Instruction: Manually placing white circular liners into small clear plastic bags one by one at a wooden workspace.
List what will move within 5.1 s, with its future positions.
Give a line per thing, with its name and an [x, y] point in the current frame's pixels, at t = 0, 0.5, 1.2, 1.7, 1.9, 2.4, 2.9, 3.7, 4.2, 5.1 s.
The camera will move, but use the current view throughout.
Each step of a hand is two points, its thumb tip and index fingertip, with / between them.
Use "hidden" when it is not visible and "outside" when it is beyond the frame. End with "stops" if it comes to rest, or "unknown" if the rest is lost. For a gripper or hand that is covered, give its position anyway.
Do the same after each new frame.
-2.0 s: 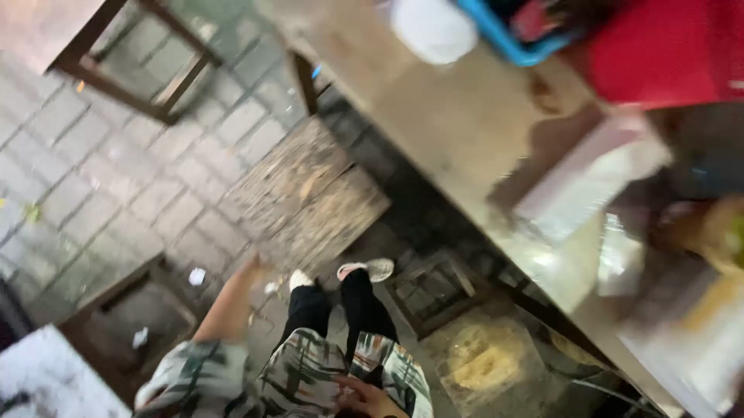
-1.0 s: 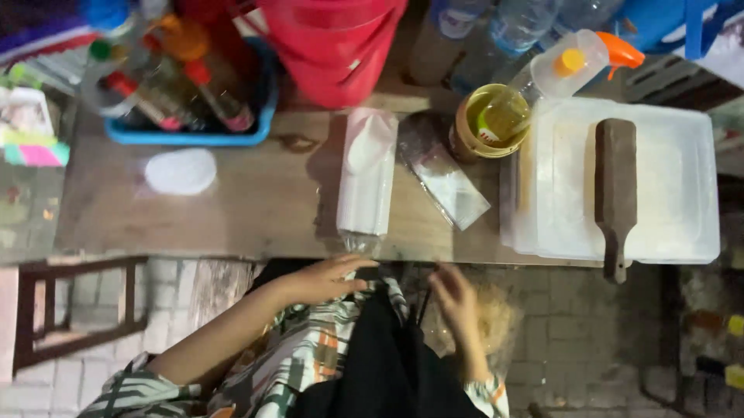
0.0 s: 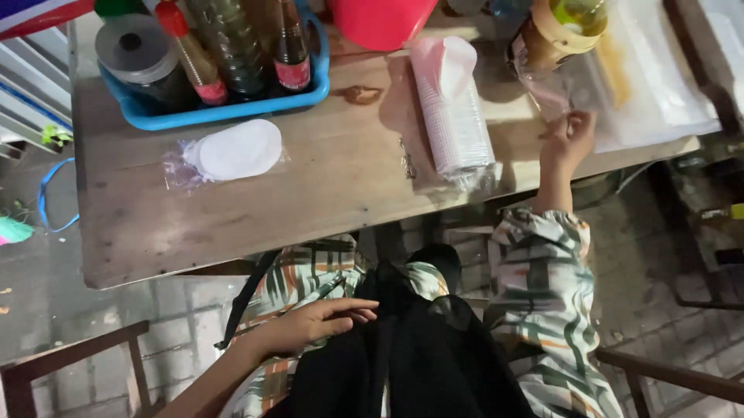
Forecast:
pink-backed pack of clear plastic bags: [570, 95] [478, 109] [380, 117] [380, 118] [380, 118] [382, 113] [383, 108] [379, 115] stops
single clear plastic bag: hidden hidden hidden hidden hidden hidden hidden [408, 187] [442, 205] [390, 195]
left hand: [355, 319]/[379, 306] [327, 271]/[354, 261] [361, 216]/[368, 204] [375, 197]/[377, 173] [375, 192]/[372, 169] [375, 170]/[370, 172] [382, 167]/[375, 167] [334, 160]/[336, 148] [372, 204]/[376, 186] [345, 194]/[343, 168]
right hand: [565, 120]/[565, 118] [504, 168]/[526, 123] [400, 135]/[396, 105] [445, 203]/[442, 188] [432, 203]/[429, 191] [394, 193]/[384, 182] [384, 166]/[382, 150] [420, 204]/[420, 204] [469, 192]/[477, 182] [431, 182]/[445, 175]

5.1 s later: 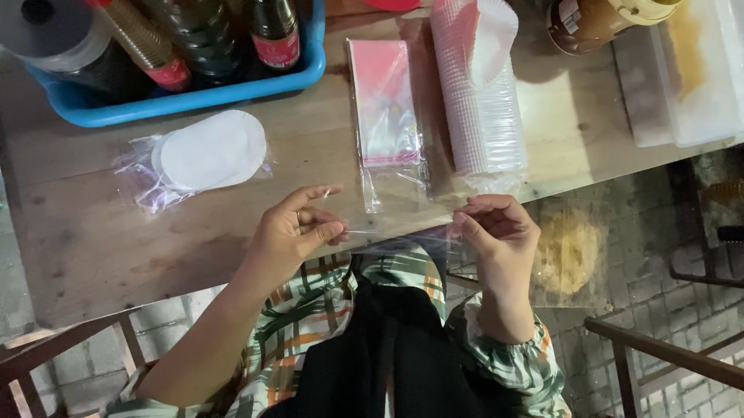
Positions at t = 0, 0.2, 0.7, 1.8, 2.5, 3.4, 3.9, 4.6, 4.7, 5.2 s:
single clear plastic bag: [398, 228] [395, 226] [378, 204] [366, 204] [381, 92] [313, 83] [298, 65] [292, 166] [310, 186] [415, 148]
white oval paper liner: hidden hidden hidden hidden hidden hidden [491, 46] [410, 238] [400, 239] [432, 186]
left hand: [341, 227]/[339, 190] [339, 226]/[336, 189] [312, 218]/[306, 181] [297, 223]/[294, 183] [311, 120]/[315, 71] [290, 106]/[283, 56] [275, 97]/[270, 53] [254, 190]/[286, 157] [252, 191]/[288, 156] [269, 72]/outside
right hand: [450, 213]/[466, 203] [448, 213]/[464, 202] [482, 94]/[505, 58] [492, 67]/[501, 45] [480, 89]/[479, 43] [491, 81]/[484, 52] [501, 54]/[508, 56] [376, 155]/[336, 142] [359, 174]/[327, 154] [430, 141]/[440, 147]

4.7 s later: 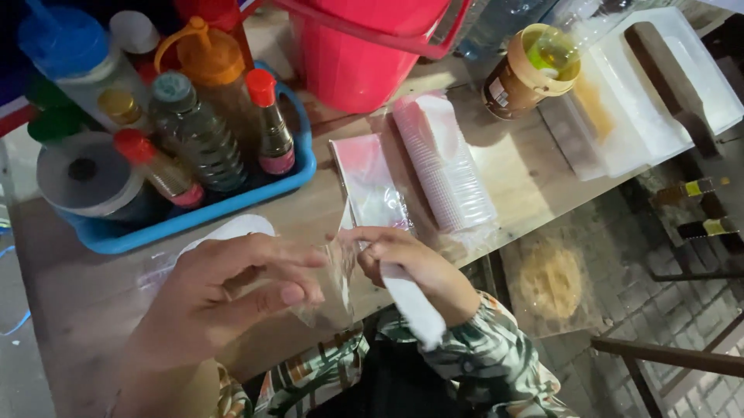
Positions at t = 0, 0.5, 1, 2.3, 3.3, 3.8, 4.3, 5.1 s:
single clear plastic bag: [335, 273] [407, 224] [404, 229] [400, 231] [389, 228] [374, 235] [371, 232] [365, 247]
white oval paper liner: [412, 302] [428, 252] [438, 271] [447, 265] [498, 207] [448, 212] [447, 184] [434, 170]
left hand: [305, 291]/[325, 258] [288, 189]/[259, 120] [391, 256]/[386, 189] [376, 231]/[381, 225] [367, 218]/[368, 214] [359, 215]/[370, 199] [361, 222]/[371, 200] [366, 230]/[373, 204]
right hand: [368, 254]/[335, 240] [419, 216]/[427, 220] [417, 249]/[423, 250] [417, 235]/[413, 203] [542, 220]/[612, 156] [484, 220]/[536, 142] [479, 187]/[531, 126] [465, 163]/[497, 96]

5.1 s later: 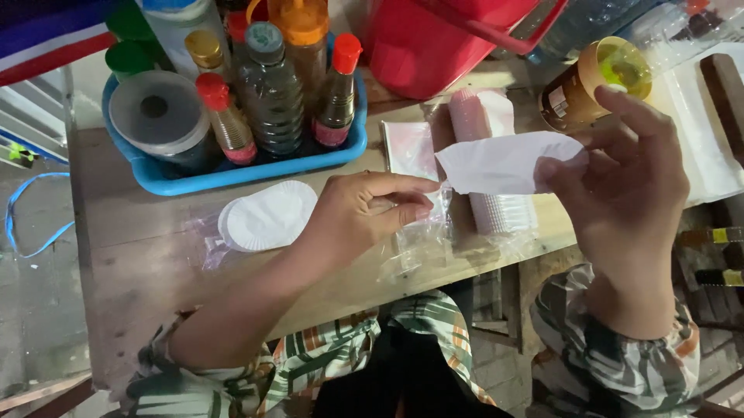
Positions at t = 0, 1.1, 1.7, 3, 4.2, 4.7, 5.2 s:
single clear plastic bag: [423, 230] [434, 224] [429, 226] [429, 227] [415, 224] [417, 215] [419, 206]
white oval paper liner: [509, 164] [500, 167] [500, 182] [492, 174] [444, 192] [471, 174] [473, 170]
left hand: [429, 212]/[438, 189] [422, 209]/[430, 176] [425, 218]/[435, 186] [417, 210]/[424, 197] [417, 204]/[427, 181] [442, 190]/[460, 162] [449, 173]/[461, 132]
right hand: [544, 163]/[600, 98] [539, 160]/[598, 98] [537, 170]/[566, 102] [537, 201]/[571, 77] [477, 200]/[477, 170] unknown

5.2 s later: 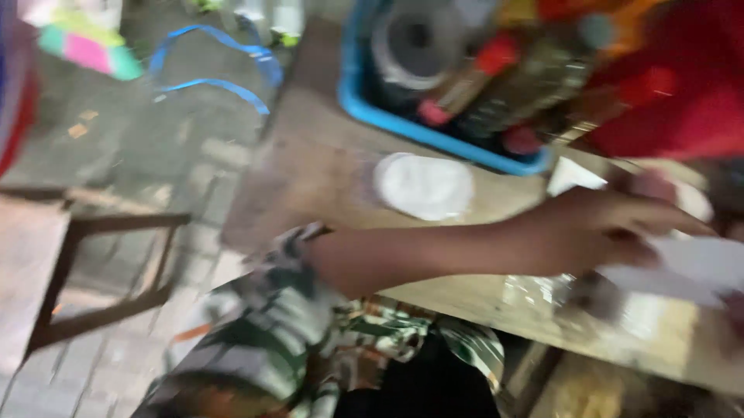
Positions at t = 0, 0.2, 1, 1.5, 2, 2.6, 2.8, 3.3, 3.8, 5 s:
single clear plastic bag: [620, 274] [625, 272] [624, 278] [618, 279] [601, 280] [632, 261] [619, 261] [613, 270] [607, 268] [616, 279]
white oval paper liner: [686, 269] [708, 276] [669, 275] [657, 273] [636, 268] [684, 255] [668, 256] [645, 271] [633, 268] [635, 281]
left hand: [650, 256]/[702, 227] [654, 259]/[690, 230] [658, 276]/[690, 238] [630, 259]/[690, 234] [631, 238]/[681, 210] [618, 288]/[676, 206] [603, 274]/[649, 220] [632, 261]/[631, 256] [628, 248]/[636, 251] [624, 276]/[679, 227]

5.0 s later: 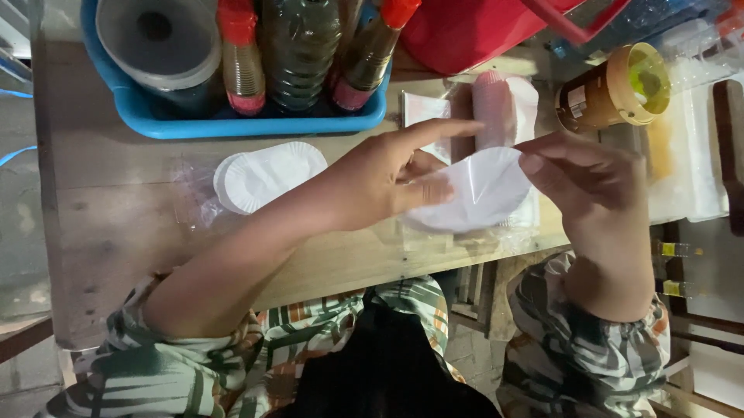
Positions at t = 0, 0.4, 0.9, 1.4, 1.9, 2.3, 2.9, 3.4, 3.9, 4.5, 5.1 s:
single clear plastic bag: [448, 200] [448, 193] [451, 192] [446, 204] [470, 240] [480, 270] [364, 251] [340, 227] [358, 249] [320, 287] [323, 268]
white oval paper liner: [470, 192] [457, 189] [455, 192] [446, 204] [470, 240] [480, 270] [366, 250] [334, 229] [352, 250] [311, 278] [316, 263]
left hand: [449, 196]/[479, 129] [454, 172]/[465, 177] [457, 177]/[476, 169] [461, 178]/[477, 171] [476, 230]/[496, 216] [453, 308]/[459, 250] [307, 247]/[305, 251] [282, 253]/[281, 241] [286, 262]/[294, 258] [231, 258]/[270, 210] [268, 244]/[270, 218]
right hand: [523, 161]/[515, 154] [495, 180]/[495, 168] [488, 192]/[485, 176] [476, 205]/[478, 192] [533, 246]/[495, 233] [528, 260]/[526, 266] [429, 251]/[421, 253] [393, 220]/[391, 218] [397, 253]/[404, 247] [367, 298]/[370, 321] [371, 266]/[371, 281]

